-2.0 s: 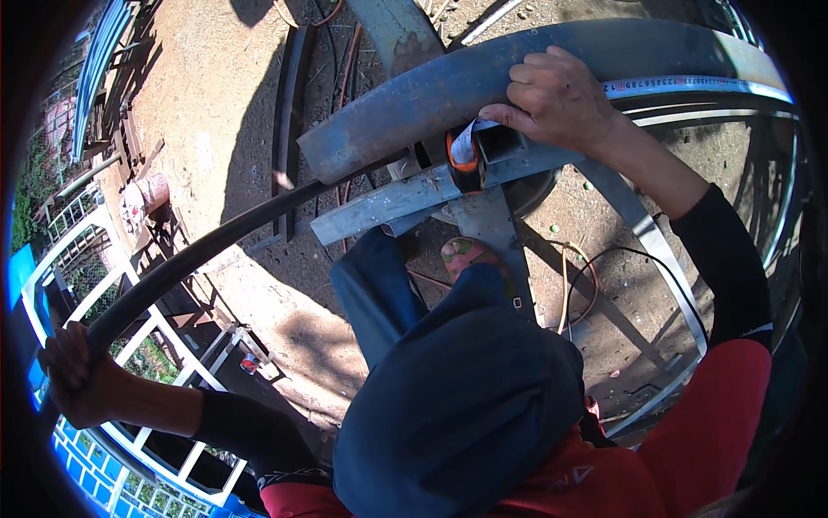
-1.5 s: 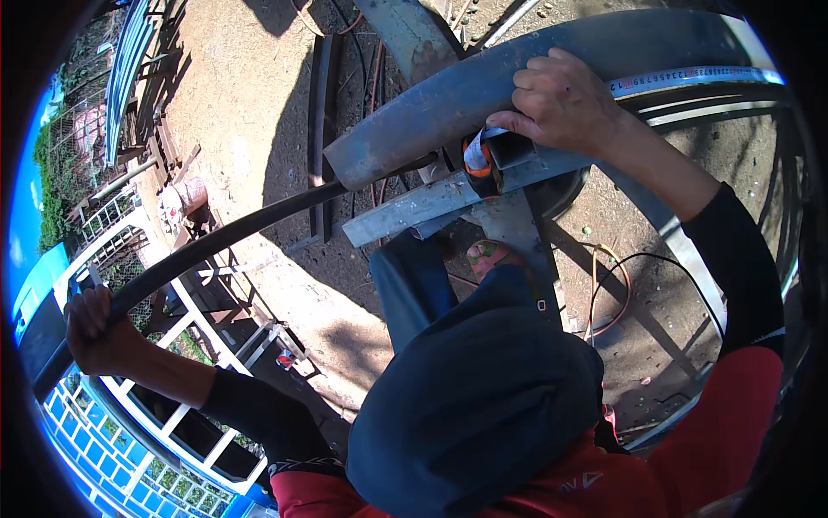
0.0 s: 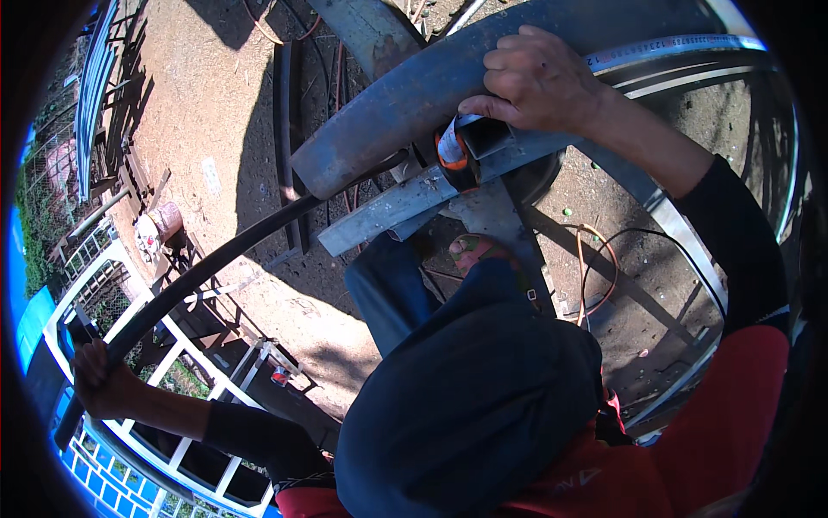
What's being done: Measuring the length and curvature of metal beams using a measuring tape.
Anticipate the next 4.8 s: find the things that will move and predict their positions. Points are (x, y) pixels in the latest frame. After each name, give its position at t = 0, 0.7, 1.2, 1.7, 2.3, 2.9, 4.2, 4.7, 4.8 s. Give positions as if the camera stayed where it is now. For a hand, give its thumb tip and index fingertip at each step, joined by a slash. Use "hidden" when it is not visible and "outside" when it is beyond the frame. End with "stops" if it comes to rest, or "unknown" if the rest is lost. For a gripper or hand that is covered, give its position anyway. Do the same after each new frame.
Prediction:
long dark metal pipe: (210, 267) (210, 271) (233, 291) (220, 293) (220, 268) (215, 263) (221, 271) stops
left hand: (77, 370)/(90, 386) (73, 399)/(81, 406) (109, 446)/(118, 451) (99, 429)/(106, 436) (83, 414)/(90, 420) (74, 393)/(80, 399) (88, 404)/(93, 408) (86, 423)/(95, 428) (96, 424)/(104, 429)

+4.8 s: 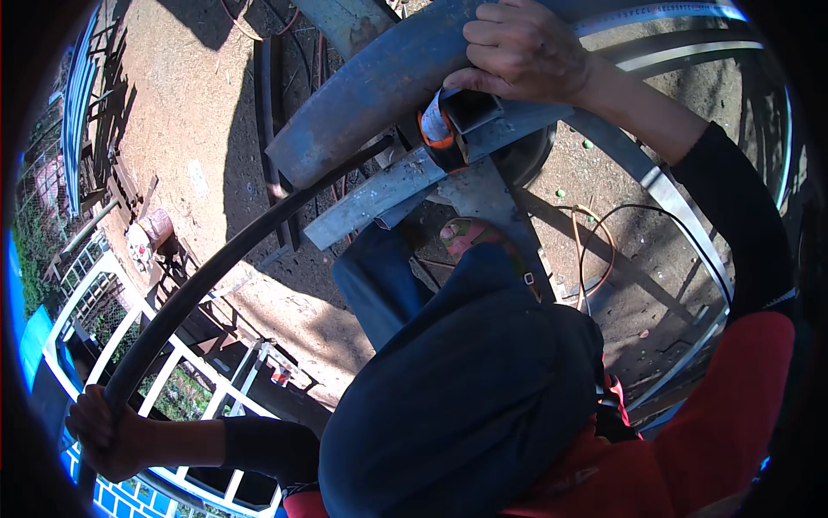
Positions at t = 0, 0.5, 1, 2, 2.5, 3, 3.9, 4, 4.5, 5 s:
long dark metal pipe: (204, 278) (200, 281) (197, 283) (187, 264) (222, 275) (219, 319) (255, 312) (260, 305) (276, 264) (257, 239)
right hand: (453, 77)/(496, 49) (460, 84)/(510, 60) (459, 87)/(498, 64) (453, 83)/(497, 53) (460, 89)/(505, 66) (452, 84)/(500, 59) (462, 83)/(507, 60) (456, 83)/(500, 56) (470, 81)/(505, 64) (468, 81)/(508, 64)

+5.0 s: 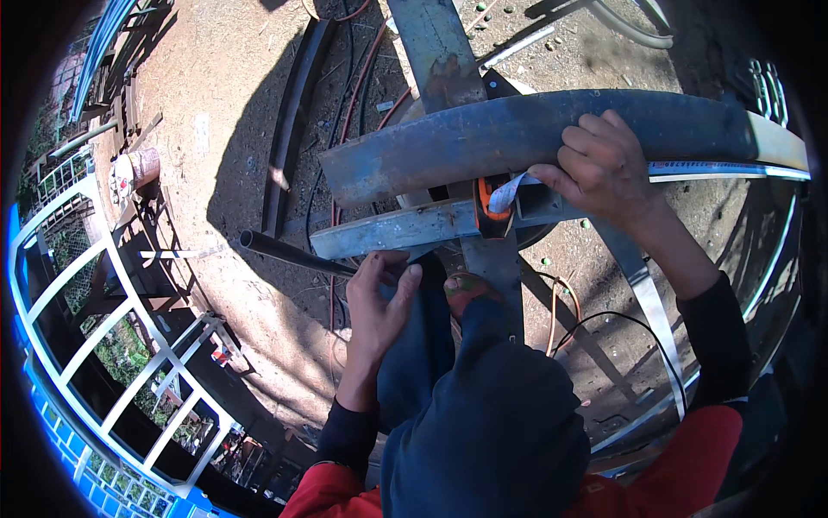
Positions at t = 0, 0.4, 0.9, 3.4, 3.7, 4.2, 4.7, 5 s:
orange and black tape measure: (493, 206) (487, 212) (428, 256) (472, 223) (472, 225) (475, 228) (477, 230) (480, 232)
left hand: (421, 269)/(404, 257) (498, 221)/(475, 186) (463, 216)/(450, 203) (478, 192)/(455, 194) (477, 192)/(458, 198) (477, 191)/(459, 192) stops
right hand: (541, 173)/(579, 171) (535, 174)/(571, 170) (535, 173)/(573, 170) (596, 168)/(613, 164) stops

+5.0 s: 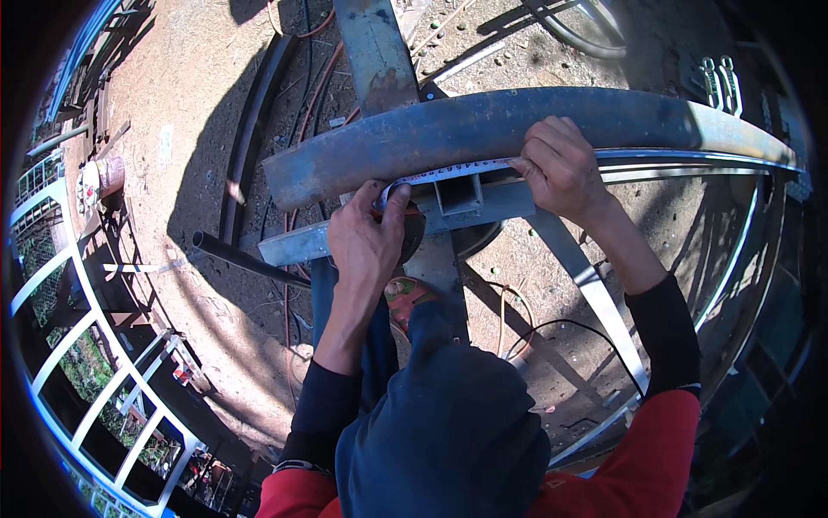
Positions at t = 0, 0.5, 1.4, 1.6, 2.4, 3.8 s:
orange and black tape measure: (405, 228) (414, 229) (410, 242) (410, 243) (410, 237) (403, 326)
left hand: (403, 189)/(387, 190) (401, 189)/(387, 188) (410, 189)/(387, 194) (407, 190)/(384, 195) (399, 194)/(387, 194) (461, 311)/(446, 321)
right hand: (517, 160)/(534, 160) (517, 166)/(531, 167) (496, 165)/(510, 161) (494, 167)/(512, 161) (503, 170)/(520, 169) (571, 269)/(579, 268)

